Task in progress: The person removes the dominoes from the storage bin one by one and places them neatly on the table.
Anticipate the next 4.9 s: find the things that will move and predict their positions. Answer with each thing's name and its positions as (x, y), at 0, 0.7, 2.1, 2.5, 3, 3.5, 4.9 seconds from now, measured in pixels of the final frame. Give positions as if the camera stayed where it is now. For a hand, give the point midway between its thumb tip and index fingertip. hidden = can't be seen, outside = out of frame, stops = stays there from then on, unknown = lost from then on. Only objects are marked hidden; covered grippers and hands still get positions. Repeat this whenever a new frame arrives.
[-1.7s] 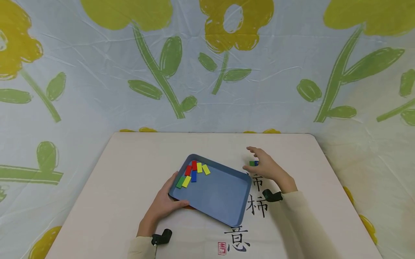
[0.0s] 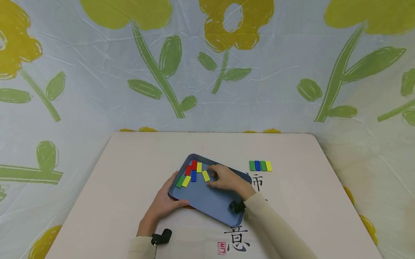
yellow domino: (206, 176) (206, 176) (253, 162) (268, 164) (274, 165) (275, 165) hidden
right hand: (207, 178) (205, 178) (255, 163) (270, 165) (276, 167) (276, 167) (263, 157)

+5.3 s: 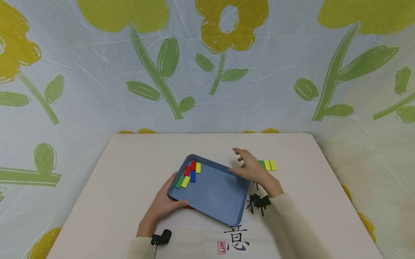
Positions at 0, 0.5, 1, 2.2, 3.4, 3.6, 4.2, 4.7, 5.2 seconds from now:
yellow domino: (198, 168) (198, 168) (198, 168) (198, 176) (225, 166) (236, 163) (266, 163) (277, 164) (278, 165)
right hand: (232, 159) (207, 170) (197, 172) (196, 176) (225, 164) (237, 161) (268, 161) (279, 162) (281, 163)

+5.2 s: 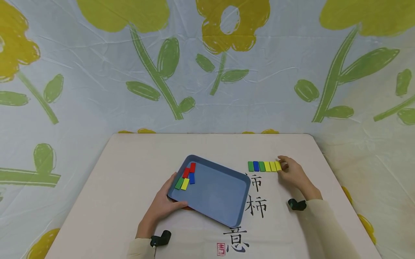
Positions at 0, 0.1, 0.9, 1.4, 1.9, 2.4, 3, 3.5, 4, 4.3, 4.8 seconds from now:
blue domino: (192, 178) (192, 178) (192, 178) (192, 178) (192, 178) (192, 178) (191, 179) (192, 179) (208, 169) (221, 164) (239, 160)
right hand: (281, 164) (281, 164) (252, 156) (219, 163) (200, 174) (192, 178) (189, 178) (190, 177) (207, 167) (220, 161) (239, 157)

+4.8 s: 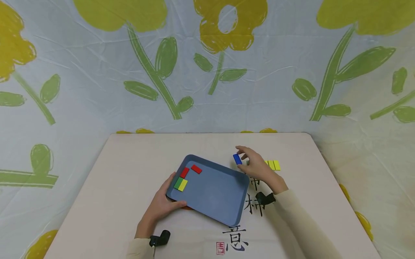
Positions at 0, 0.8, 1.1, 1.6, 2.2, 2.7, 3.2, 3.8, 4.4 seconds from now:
blue domino: (237, 159) (266, 160) (276, 161) (282, 164) stops
right hand: (237, 157) (268, 159) (277, 159) (283, 163) (283, 164) (284, 164) (282, 159) (254, 157) (228, 164)

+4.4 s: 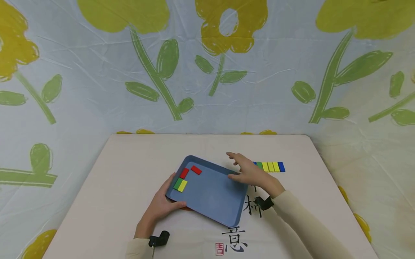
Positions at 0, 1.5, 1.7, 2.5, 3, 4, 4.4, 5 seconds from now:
red domino: (196, 170) (195, 170) (195, 170) (193, 171) (193, 171) (192, 172) (196, 170) (225, 161)
right hand: (228, 165) (193, 171) (192, 170) (191, 170) (193, 171) (192, 174) (196, 171) (225, 163)

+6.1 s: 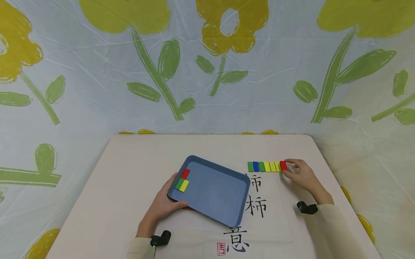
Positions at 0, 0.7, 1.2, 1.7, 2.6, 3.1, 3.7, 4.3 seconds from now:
right hand: (285, 167) (293, 168) (292, 168) (290, 161) (233, 160) (204, 177) (190, 181) (189, 177)

